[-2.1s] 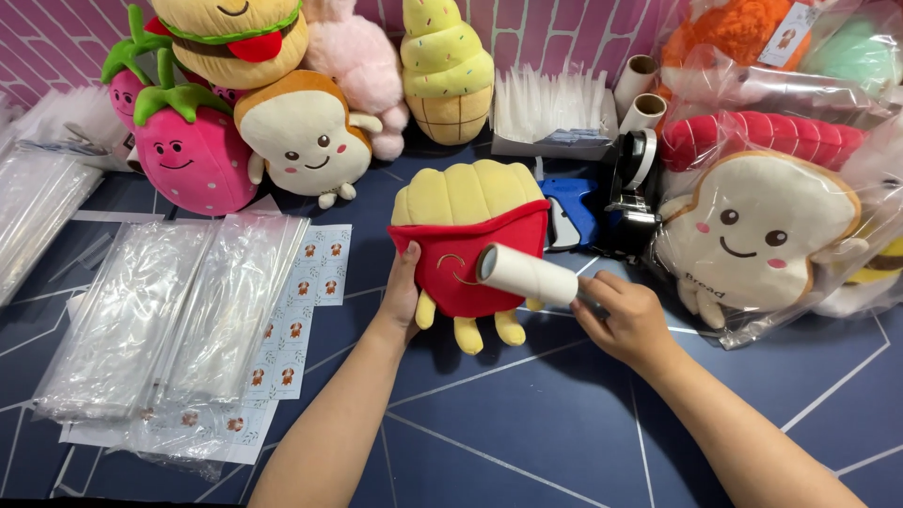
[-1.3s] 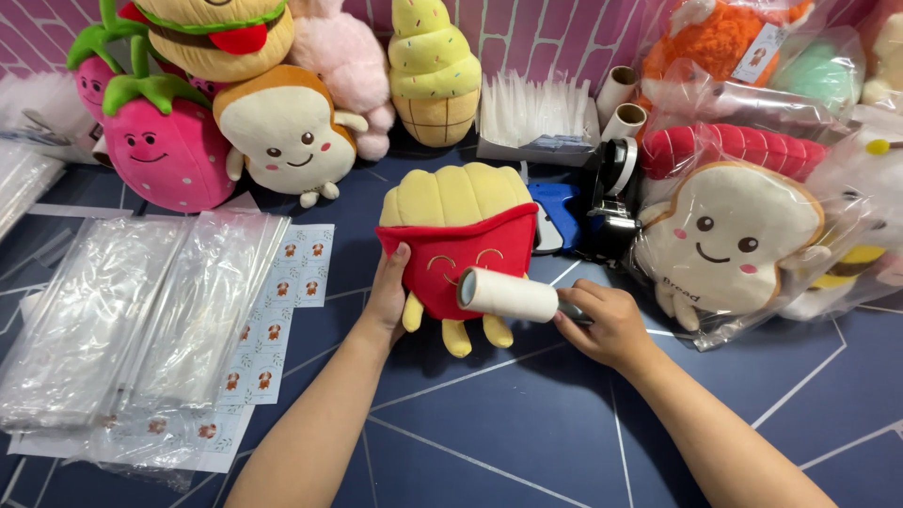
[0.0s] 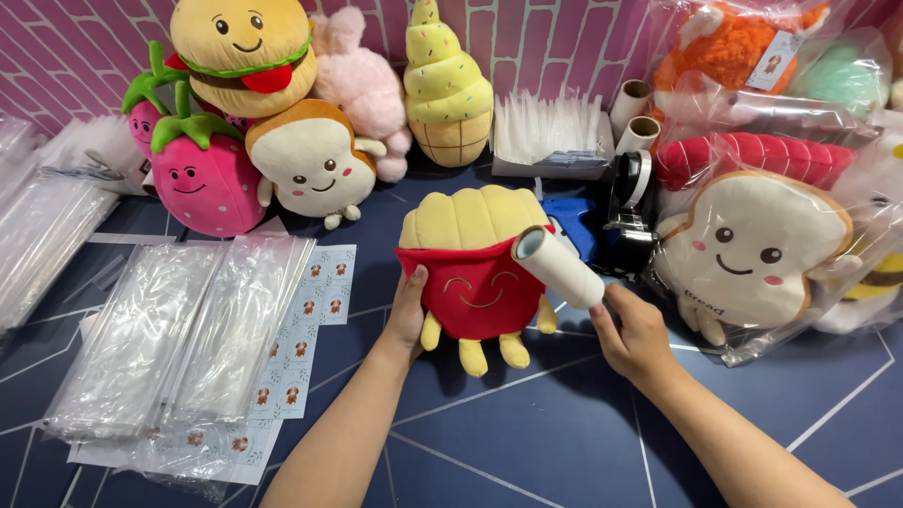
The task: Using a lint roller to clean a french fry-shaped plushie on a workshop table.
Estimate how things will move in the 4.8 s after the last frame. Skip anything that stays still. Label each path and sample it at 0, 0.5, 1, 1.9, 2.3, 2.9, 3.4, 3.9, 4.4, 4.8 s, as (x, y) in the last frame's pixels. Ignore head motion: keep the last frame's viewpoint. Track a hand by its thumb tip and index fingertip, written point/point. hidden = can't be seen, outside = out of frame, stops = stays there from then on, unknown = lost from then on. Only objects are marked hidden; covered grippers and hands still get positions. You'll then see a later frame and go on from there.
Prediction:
lint roller with light blue handle: (563, 270) (508, 344) (538, 292) (506, 350) (549, 275) (552, 271) (507, 335) (515, 312) (565, 265) (506, 340)
left hand: (422, 254)/(437, 233) (420, 256)/(431, 235) (421, 255)/(436, 234) (418, 253)/(436, 237) (427, 256)/(436, 233) (437, 268)/(424, 232) (434, 269)/(421, 237) (402, 254)/(428, 232) (398, 254)/(433, 233) (393, 254)/(431, 234)
right hand: (593, 307)/(589, 306) (552, 340)/(561, 341) (569, 315)/(576, 324) (552, 344)/(564, 348) (579, 312)/(588, 316) (582, 310)/(590, 318) (552, 343)/(565, 347) (555, 336)/(569, 337) (590, 309)/(599, 313) (550, 351)/(566, 347)

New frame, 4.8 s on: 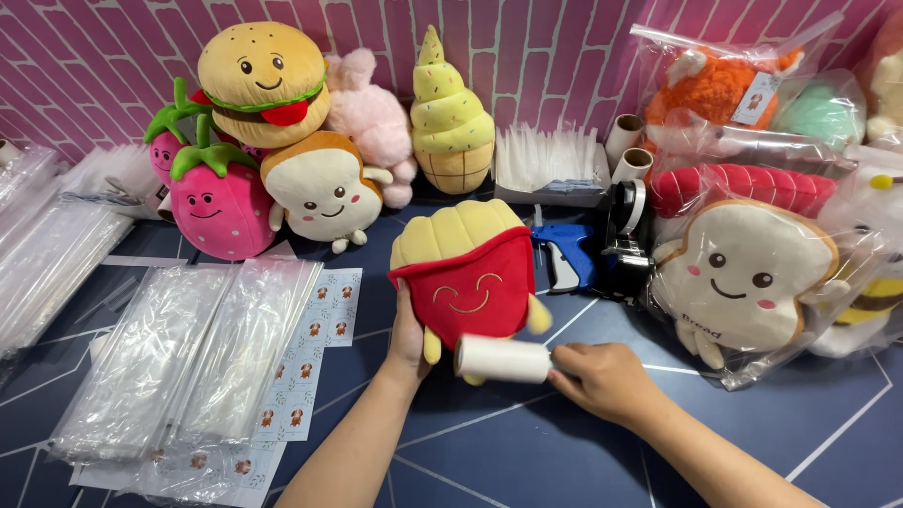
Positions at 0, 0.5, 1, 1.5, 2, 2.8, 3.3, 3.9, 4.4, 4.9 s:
lint roller with light blue handle: (508, 361) (546, 281) (485, 358) (560, 274) (524, 327) (547, 294) (552, 302) (591, 291) (584, 280) (526, 324)
left hand: (399, 275)/(436, 256) (440, 292)/(441, 262) (440, 299)/(444, 267) (433, 285)/(434, 257) (425, 290)/(442, 262) (410, 284)/(444, 264) (412, 281)/(448, 261) (408, 277)/(440, 258) (414, 267)/(446, 259) (406, 270)/(443, 253)
right hand: (552, 372)/(567, 368) (578, 332)/(578, 313) (540, 385)/(530, 369) (588, 327)/(585, 310) (566, 367)/(559, 347) (577, 348)/(577, 326) (583, 352)/(585, 329) (611, 337)/(612, 321) (610, 326)/(611, 307) (569, 358)/(563, 339)

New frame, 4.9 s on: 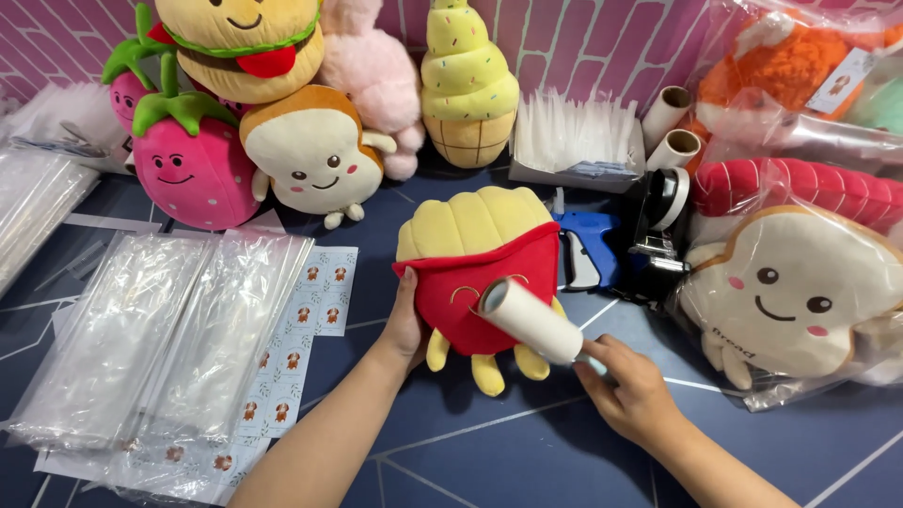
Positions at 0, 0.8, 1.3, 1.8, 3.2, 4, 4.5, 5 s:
lint roller with light blue handle: (536, 325) (515, 336) (568, 280) (529, 327) (575, 286) (520, 353) (511, 341) (537, 314)
left hand: (408, 263)/(449, 241) (417, 267)/(458, 244) (445, 294)/(468, 252) (425, 281)/(445, 245) (394, 254)/(444, 234) (402, 258)/(451, 243) (425, 271)/(452, 243) (440, 276)/(444, 242)
right hand: (580, 365)/(575, 345) (564, 379)/(557, 357) (588, 348)/(594, 324) (577, 371)/(574, 348) (596, 348)/(597, 325) (568, 379)/(567, 360) (562, 368)/(556, 350) (583, 358)/(586, 332)

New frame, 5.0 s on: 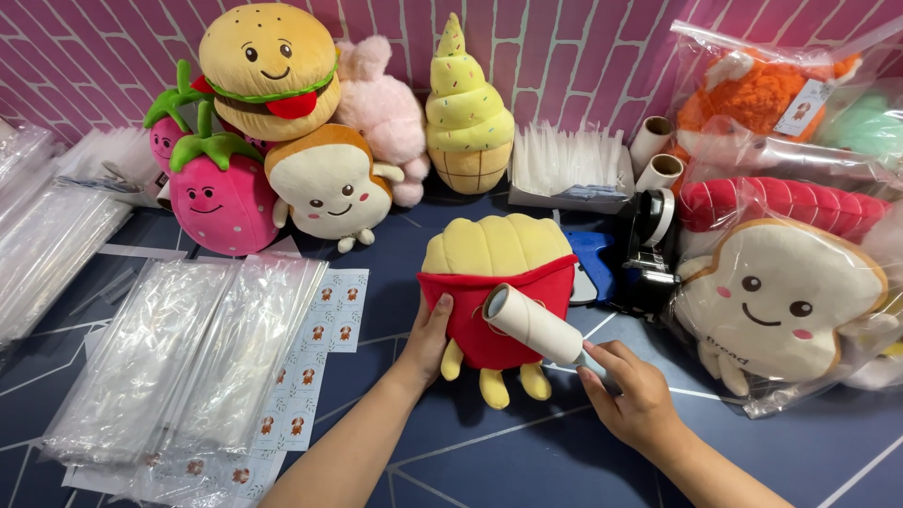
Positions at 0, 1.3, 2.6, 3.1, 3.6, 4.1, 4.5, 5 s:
french fries plush toy: (498, 296) (489, 289) (490, 295) (490, 294) (485, 290) (481, 284) (482, 282) (491, 279)
lint roller with light blue handle: (539, 327) (570, 302) (533, 347) (571, 306) (549, 343) (519, 348) (559, 304) (507, 354)
left hand: (447, 292)/(449, 262) (432, 280)/(455, 256) (438, 290)/(456, 259) (436, 286)/(462, 261) (435, 289)/(449, 259) (427, 280)/(447, 257) (427, 281)/(445, 256) (442, 289)/(448, 259)
right hand: (585, 370)/(587, 343) (603, 356)/(616, 331) (573, 380)/(567, 365) (601, 353)/(597, 339) (587, 375)/(585, 361) (568, 382)/(561, 360) (592, 362)/(597, 335) (566, 387)/(553, 369)

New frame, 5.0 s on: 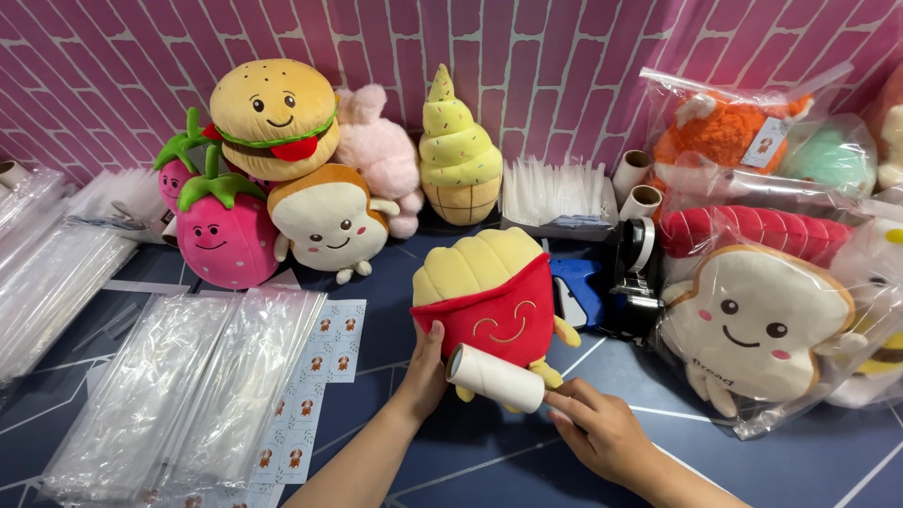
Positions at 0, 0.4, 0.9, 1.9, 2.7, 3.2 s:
lint roller with light blue handle: (501, 380) (558, 318) (502, 379) (526, 360) stops
right hand: (559, 411)/(546, 393) (586, 377)/(585, 354) (558, 415)/(545, 396) (571, 404)/(564, 381) stops

